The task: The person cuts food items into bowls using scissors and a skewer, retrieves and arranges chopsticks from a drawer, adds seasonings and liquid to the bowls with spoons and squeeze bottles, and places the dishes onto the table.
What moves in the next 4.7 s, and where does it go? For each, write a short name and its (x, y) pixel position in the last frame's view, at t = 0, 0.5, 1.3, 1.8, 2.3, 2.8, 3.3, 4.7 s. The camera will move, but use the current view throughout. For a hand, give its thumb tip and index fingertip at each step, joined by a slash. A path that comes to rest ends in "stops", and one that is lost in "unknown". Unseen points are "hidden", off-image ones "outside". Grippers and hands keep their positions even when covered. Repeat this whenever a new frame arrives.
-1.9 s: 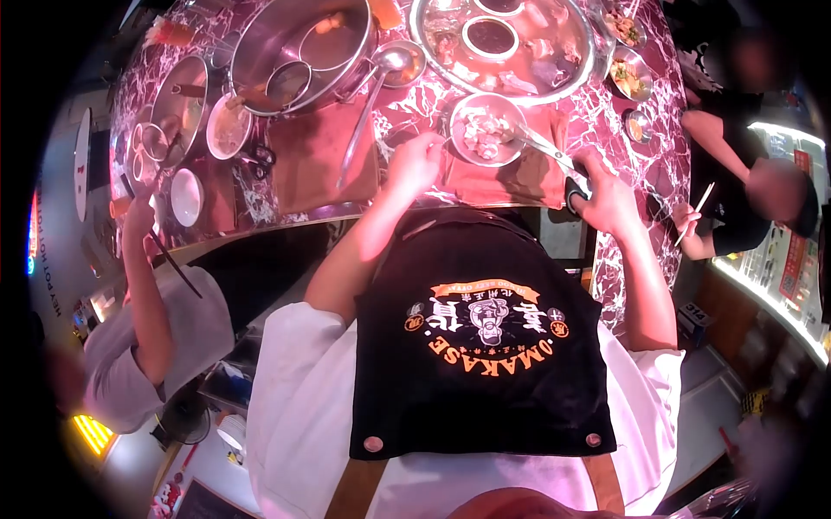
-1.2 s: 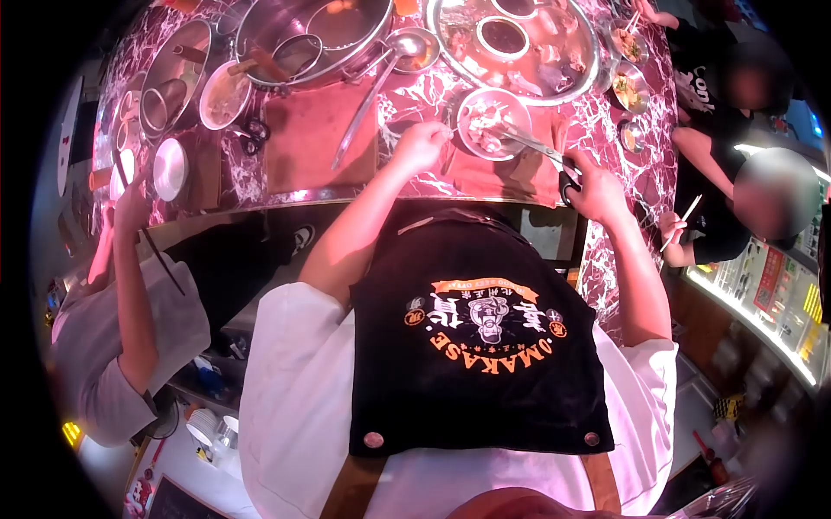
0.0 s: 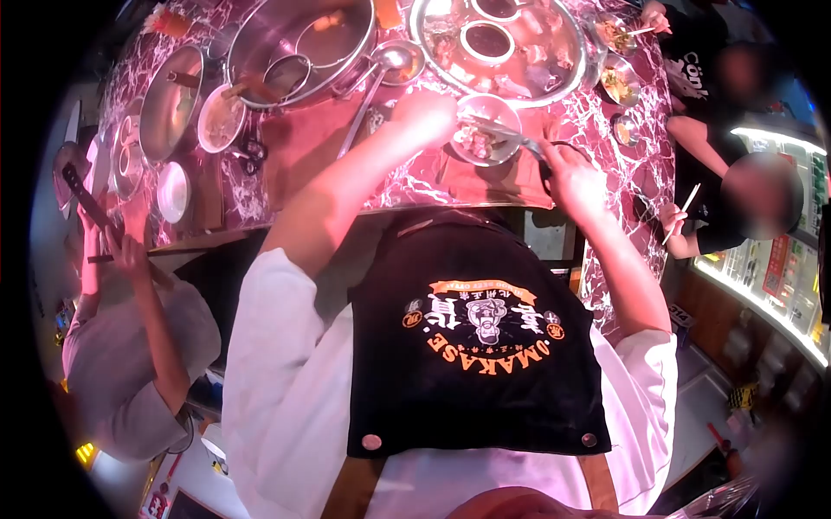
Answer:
black-handled kitchen scissors: (522, 140) (575, 102) (577, 116) (565, 104) (560, 99) (555, 95) stops
thin metal skewer: hidden hidden hidden hidden hidden (495, 72) (507, 66) (507, 56)
left hand: (437, 121)/(440, 121) (466, 72)/(469, 70) (480, 70)/(484, 72) (480, 72)/(483, 71) (487, 75)/(491, 77) (484, 77)/(484, 76) (496, 70)/(496, 70) (494, 61)/(496, 62)
right hand: (555, 176)/(547, 145) (593, 123)/(593, 109) (592, 145)/(595, 119) (576, 131)/(579, 107) (563, 130)/(576, 110) (554, 123)/(571, 102) (547, 116)/(567, 101) (555, 118)/(562, 99)

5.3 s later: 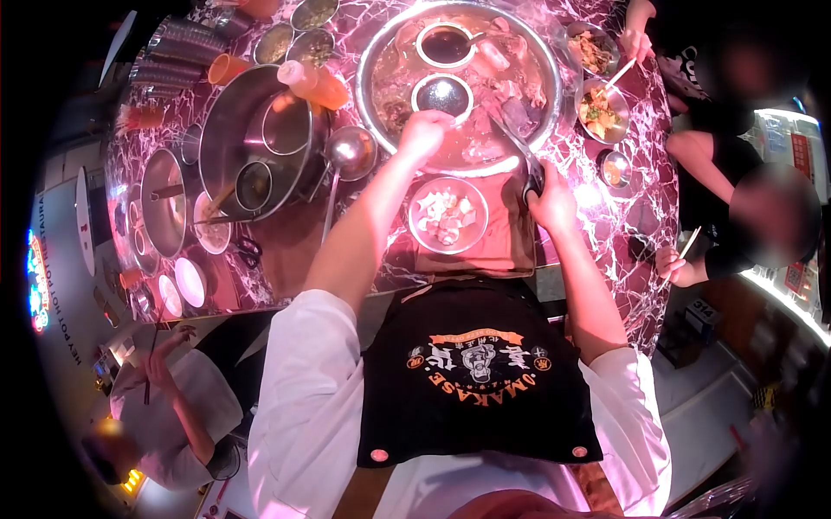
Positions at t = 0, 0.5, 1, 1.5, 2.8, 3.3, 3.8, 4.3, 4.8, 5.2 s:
black-handled kitchen scissors: (525, 151) (527, 148) (512, 133) (518, 181) (472, 275) (483, 272) (482, 272) (488, 261) (500, 263) (510, 266)
thin metal skewer: (465, 113) (462, 128) (459, 146) (454, 169) (386, 343) (392, 349) (398, 355) (404, 361) (395, 362) (373, 357)
pink slab of meat: (486, 101) (485, 100) (485, 111) (478, 116) (429, 254) (435, 253) (441, 252) (444, 252) hidden hidden
left hand: (448, 122)/(453, 120) (433, 107)/(441, 105) (447, 115)/(455, 115) (422, 174)/(432, 169) (415, 277)/(419, 272) (414, 270)/(416, 265) (411, 274)/(412, 266) (418, 288)/(421, 283) (409, 289)/(412, 284) (395, 276)/(398, 268)
right hand: (532, 189)/(542, 162) (534, 185)/(546, 157) (518, 171)/(530, 145) (516, 214)/(520, 197) (478, 308)/(490, 281) (490, 302)/(497, 276) (494, 303)/(500, 271) (508, 295)/(508, 263) (521, 292)/(514, 264) (533, 301)/(533, 261)

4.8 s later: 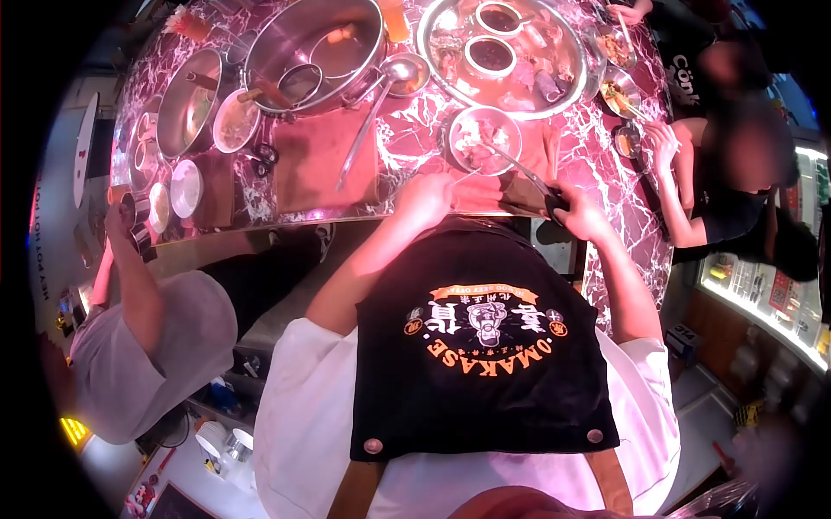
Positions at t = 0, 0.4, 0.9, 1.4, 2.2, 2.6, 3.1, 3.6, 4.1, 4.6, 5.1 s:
black-handled kitchen scissors: (535, 180) (552, 169) (515, 179) (526, 180) (529, 174) (545, 178) (540, 137) (545, 151) (545, 151) (549, 138) (553, 132)
thin metal skewer: (470, 173) (451, 154) (464, 166) (450, 166) (450, 166) (418, 143) (452, 111) (433, 168) (433, 168) (474, 97) hidden
left hand: (446, 187)/(447, 188) (435, 170)/(437, 167) (457, 177)/(462, 186) (451, 174)/(458, 183) (452, 182)/(452, 180) (417, 172)/(419, 171) (431, 141)/(432, 130) (381, 192)/(383, 184) (373, 192)/(376, 187) (435, 142)/(429, 139) (521, 25)/(517, 24)
right hand: (552, 213)/(546, 187) (571, 206)/(570, 171) (522, 213)/(531, 182) (542, 221)/(549, 189) (541, 207)/(545, 176) (570, 220)/(566, 190) (545, 174)/(555, 147) (543, 301)/(562, 292) (517, 320)/(531, 318) (543, 175)/(553, 163) (558, 168)/(566, 140)

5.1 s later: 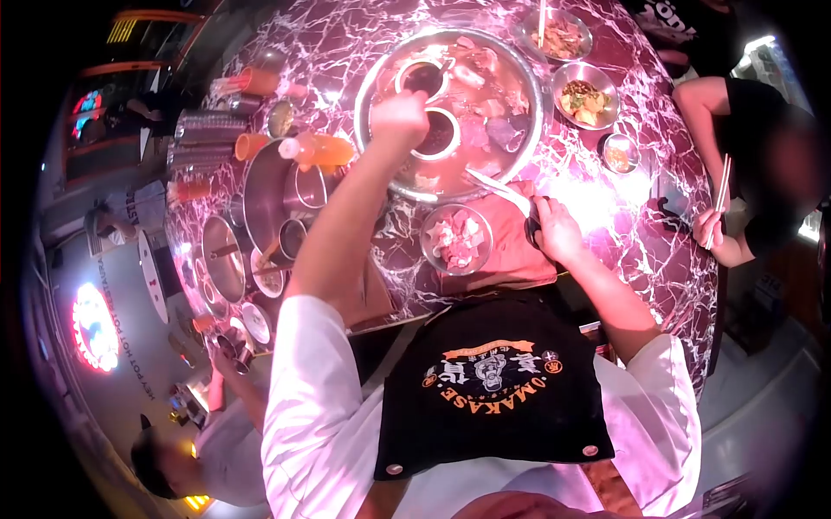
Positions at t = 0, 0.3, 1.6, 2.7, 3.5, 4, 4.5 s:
black-handled kitchen scissors: (518, 201) (522, 202) (497, 84) (455, 57) (470, 69) (479, 69) (498, 84)
thin metal skewer: hidden hidden hidden (379, 37) (391, 49) (411, 54) (404, 60)
pale tubular piece of offal: hidden hidden (458, 44) (427, 33) (428, 39) (433, 36) (442, 41)
left hand: (420, 110)/(420, 106) (443, 92)/(442, 92) (426, 66)/(430, 66) (399, 59)/(404, 60) (401, 72)/(408, 72) (408, 66)/(416, 65) (412, 79)/(415, 75)
right hand: (541, 232)/(539, 197) (542, 237)/(541, 202) (504, 109)/(509, 85) (468, 83)/(471, 56) (490, 97)/(489, 69) (488, 96)/(492, 56) (511, 115)/(515, 88)

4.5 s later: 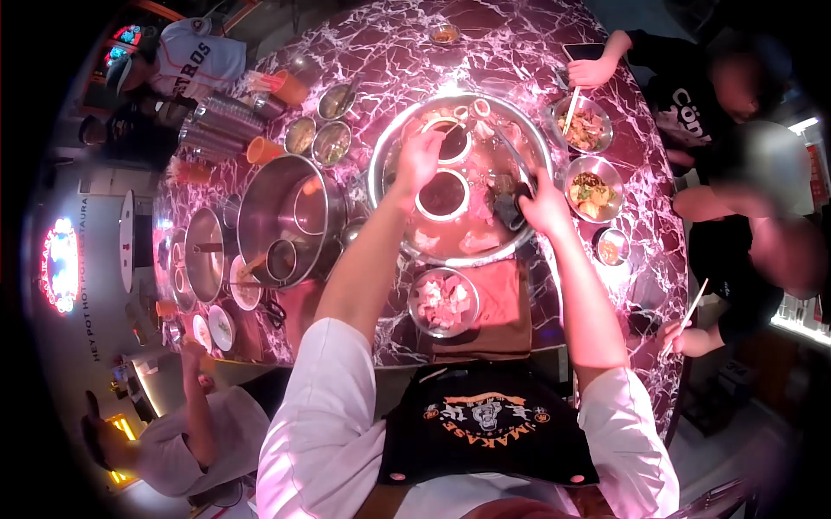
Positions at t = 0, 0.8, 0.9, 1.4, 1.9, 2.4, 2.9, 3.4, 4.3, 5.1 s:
black-handled kitchen scissors: (521, 165) (480, 345) (480, 344) (479, 342) (497, 329) (500, 332) (482, 324) (493, 320) (478, 306) (485, 308)
thin metal skewer: (454, 128) (409, 351) (409, 343) (420, 346) (413, 338) (414, 334) (417, 338) (408, 335) (401, 333) (385, 330)
pale tubular piece of offal: (480, 109) (430, 344) (429, 338) (433, 342) (429, 331) (429, 327) hidden hidden hidden hidden
left hand: (441, 139)/(445, 135) (392, 361)/(397, 351) (393, 356)/(398, 347) (406, 357)/(410, 348) (399, 348)/(402, 339) (404, 348)/(405, 340) (409, 353)/(412, 344) (391, 349)/(397, 339) (380, 344)/(384, 337) (364, 342)/(368, 339)
right hand: (525, 197)/(534, 171) (478, 389)/(483, 361) (477, 384)/(477, 359) (483, 391)/(485, 362) (510, 379)/(509, 350) (518, 380)/(511, 353) (492, 368)/(487, 340) (519, 364)/(503, 343) (498, 339)/(486, 316) (514, 345)/(494, 320)

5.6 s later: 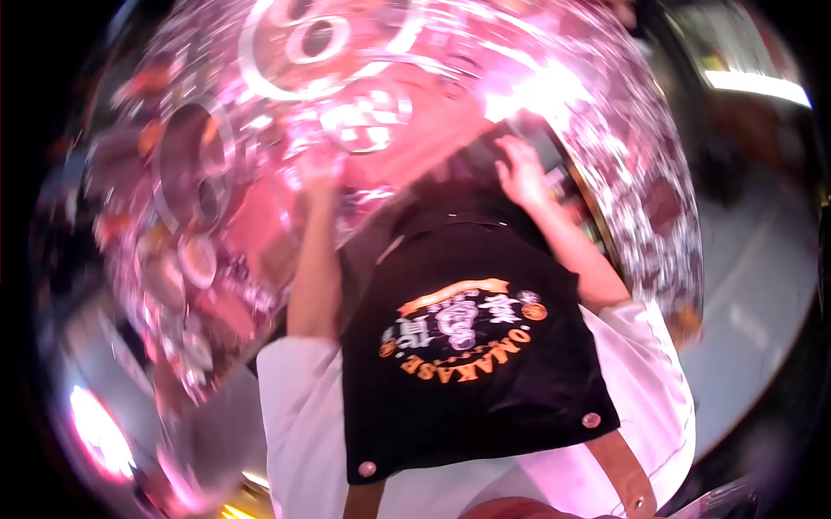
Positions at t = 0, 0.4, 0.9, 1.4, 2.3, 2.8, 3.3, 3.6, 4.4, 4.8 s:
wooden stick with green label: hidden hidden hidden hidden (565, 253) (540, 241) (543, 251) (553, 238) (494, 225) (454, 225)
wooden stick with green label: hidden hidden hidden hidden (578, 276) (587, 254) (568, 279) (542, 273) (490, 261) (454, 257)
wooden stick with light green label: hidden (584, 241) (584, 241) (586, 235) (587, 271) (591, 253) (591, 253) (591, 253) hidden hidden
left hand: (329, 154)/(316, 146) (380, 229)/(381, 218) (423, 247)/(426, 241) (495, 256)/(497, 252) (565, 266)/(562, 266) (532, 264)/(528, 265) (545, 269)/(545, 268) (552, 262)/(556, 259) (498, 258)/(500, 252) (462, 261)/(464, 253)
right hand: (502, 163)/(501, 142) (581, 255)/(578, 253) (575, 235)/(583, 238) (581, 227)/(576, 230) (564, 279)/(556, 280) (580, 263)/(572, 269) (562, 290)/(553, 293) (563, 261)/(557, 265) (569, 240)/(565, 236) (557, 228)/(561, 230)

